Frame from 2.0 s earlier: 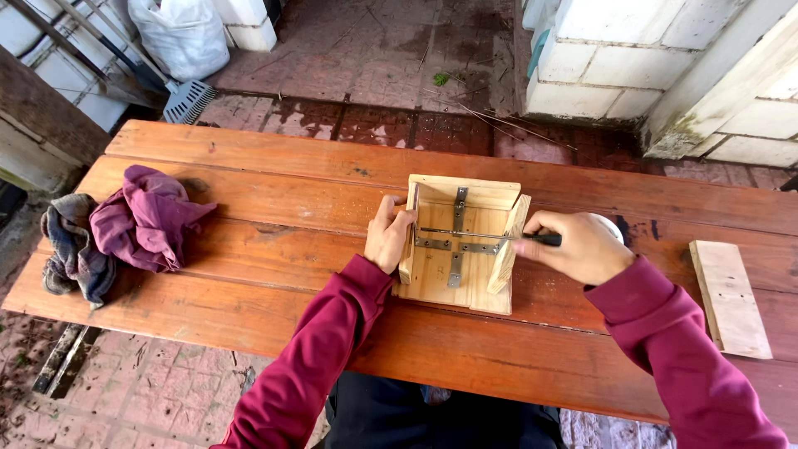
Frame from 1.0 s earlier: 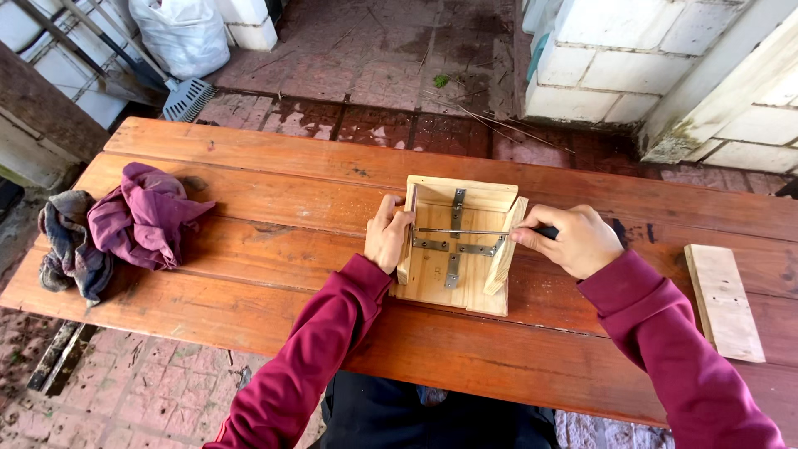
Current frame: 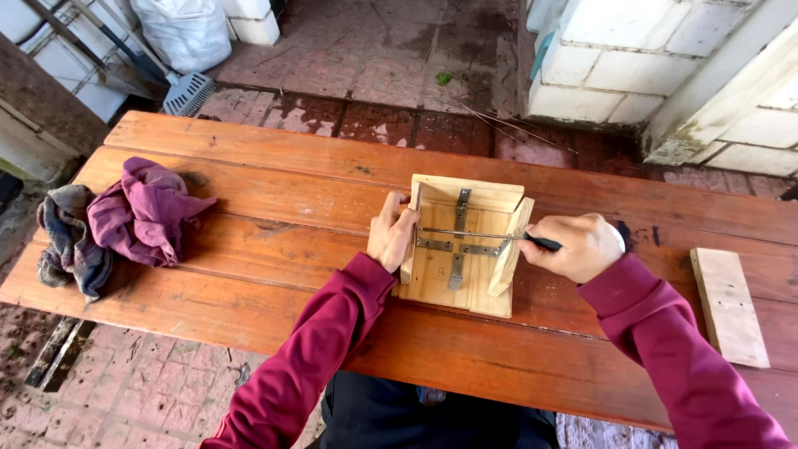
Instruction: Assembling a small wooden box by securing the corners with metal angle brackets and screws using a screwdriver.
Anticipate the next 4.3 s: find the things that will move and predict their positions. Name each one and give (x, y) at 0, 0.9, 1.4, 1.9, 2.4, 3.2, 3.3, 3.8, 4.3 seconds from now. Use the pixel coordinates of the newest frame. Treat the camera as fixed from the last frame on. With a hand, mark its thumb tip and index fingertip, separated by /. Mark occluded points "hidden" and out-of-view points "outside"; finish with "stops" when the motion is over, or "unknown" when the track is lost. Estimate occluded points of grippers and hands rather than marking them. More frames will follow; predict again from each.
screwdriver with black and green handle: (517, 238) (518, 238) (517, 230) (517, 226) (515, 225) (565, 203) (558, 201) (538, 196) (537, 203)
left hand: (417, 214)/(416, 205) (415, 213)/(415, 201) (414, 212)/(416, 190) (415, 214)/(418, 197) (415, 215)/(418, 197) (399, 196)/(393, 179) (403, 193)/(398, 169) (421, 196)/(423, 168) (421, 196)/(424, 171)
right hand: (526, 240)/(532, 238) (524, 248)/(529, 233) (526, 237)/(528, 228) (524, 231)/(529, 223) (523, 224)/(529, 226) (545, 229)/(558, 219) (535, 218)/(547, 203) (519, 206)/(529, 190) (518, 216)/(531, 190)

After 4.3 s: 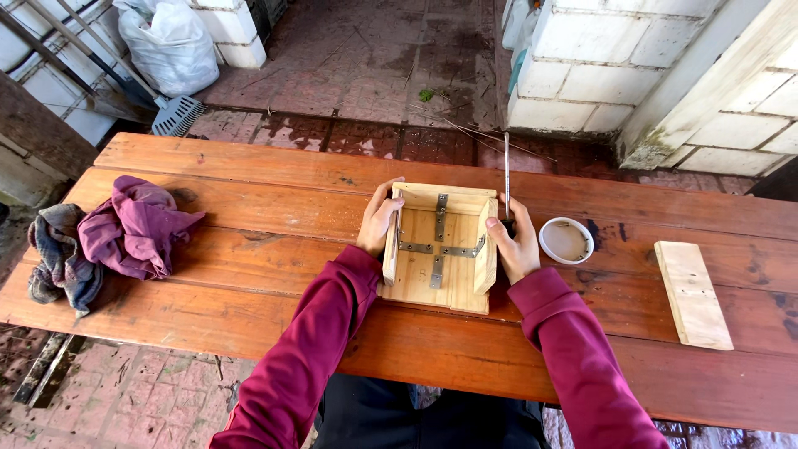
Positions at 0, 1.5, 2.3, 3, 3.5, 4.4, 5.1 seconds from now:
screwdriver with black and green handle: (507, 202) (498, 233) (485, 230) (483, 230) (484, 227) (472, 220) (503, 221)
left hand: (401, 201)/(403, 178) (401, 241)/(381, 190) (391, 242)/(388, 190) (393, 241)/(390, 193) (401, 246)/(389, 190) (399, 253)/(390, 189) (393, 220)/(385, 191)
right hand: (490, 215)/(502, 191) (506, 241)/(506, 229) (495, 233)/(488, 228) (497, 233)/(487, 230) (494, 232)/(485, 227) (492, 227)/(484, 223) (520, 225)/(514, 218)

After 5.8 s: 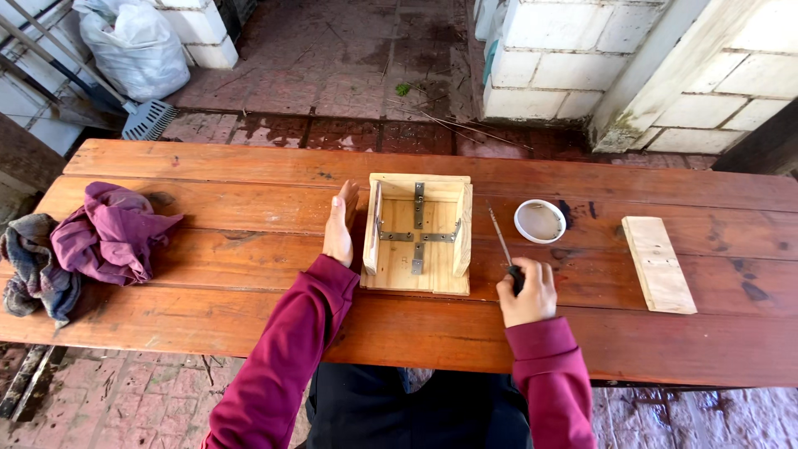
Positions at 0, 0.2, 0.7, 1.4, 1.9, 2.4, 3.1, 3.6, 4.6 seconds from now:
left hand: (334, 197)/(349, 180) (337, 196)/(351, 182) (337, 197)/(356, 184) (338, 194)/(363, 185) (336, 194)/(365, 188) (335, 196)/(362, 189) (344, 193)/(367, 186) (369, 200)/(371, 187) (375, 205)/(373, 189)
right hand: (508, 276)/(516, 263) (501, 276)/(510, 262) (541, 261)/(544, 258) (559, 219)/(556, 215) (552, 210)/(551, 209) (554, 206)/(555, 201) (405, 217)/(410, 213) (399, 231)/(393, 228) (402, 230)/(395, 225)

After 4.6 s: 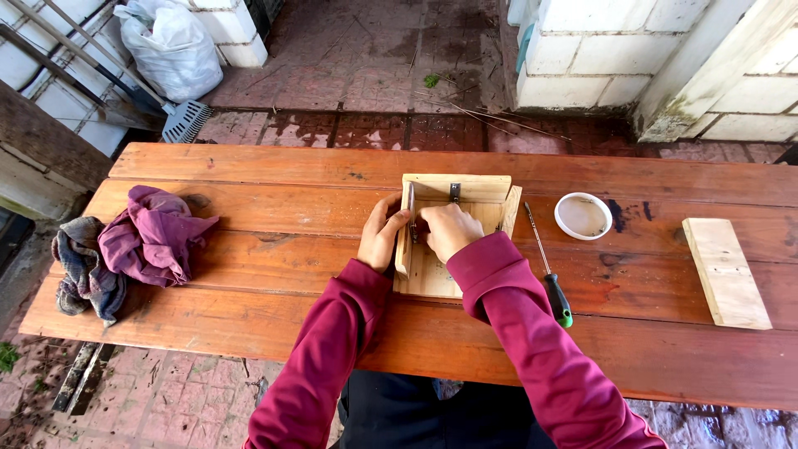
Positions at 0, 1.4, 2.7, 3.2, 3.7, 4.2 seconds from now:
screwdriver with black and green handle: (547, 268) (547, 268) (547, 268) (547, 268) (544, 271) (515, 281)
right hand: (435, 234)/(427, 229) (437, 234)/(430, 235) (432, 226)/(427, 226) (437, 210)/(433, 210) (536, 304)/(559, 280) (533, 315)/(532, 296)

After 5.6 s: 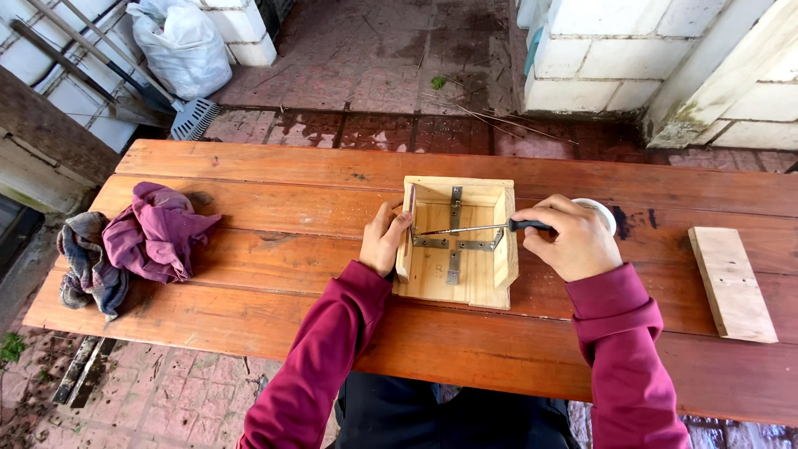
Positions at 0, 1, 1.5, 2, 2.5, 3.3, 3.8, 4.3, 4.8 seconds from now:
right hand: (530, 231)/(518, 219) (515, 232)/(513, 220) (516, 238)/(513, 222) (515, 238)/(515, 223) (513, 224)/(513, 222) (515, 213)/(514, 221) (512, 203)/(514, 211) (506, 225)/(512, 213) (503, 210)/(515, 224)

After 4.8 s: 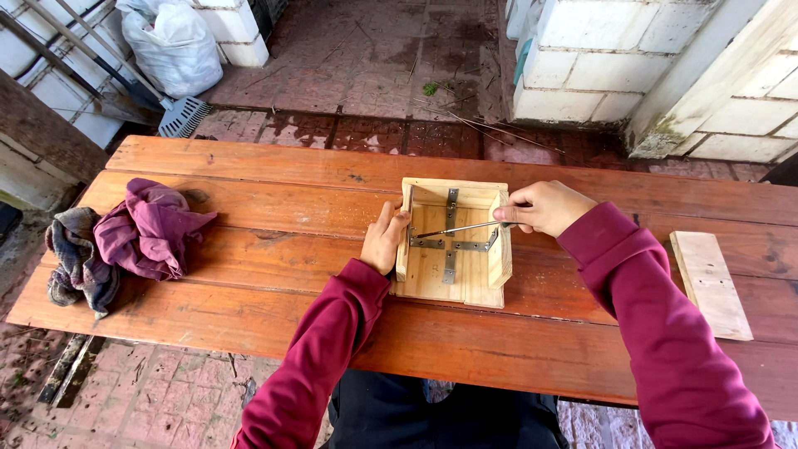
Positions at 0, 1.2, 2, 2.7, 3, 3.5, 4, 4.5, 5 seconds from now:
right hand: (497, 212)/(508, 225) (496, 228)/(505, 224) (498, 209)/(509, 215) (497, 224)/(504, 223) (496, 217)/(511, 218) (494, 210)/(506, 207) (497, 217)/(504, 211) (495, 200)/(511, 206) (496, 230)/(499, 213)

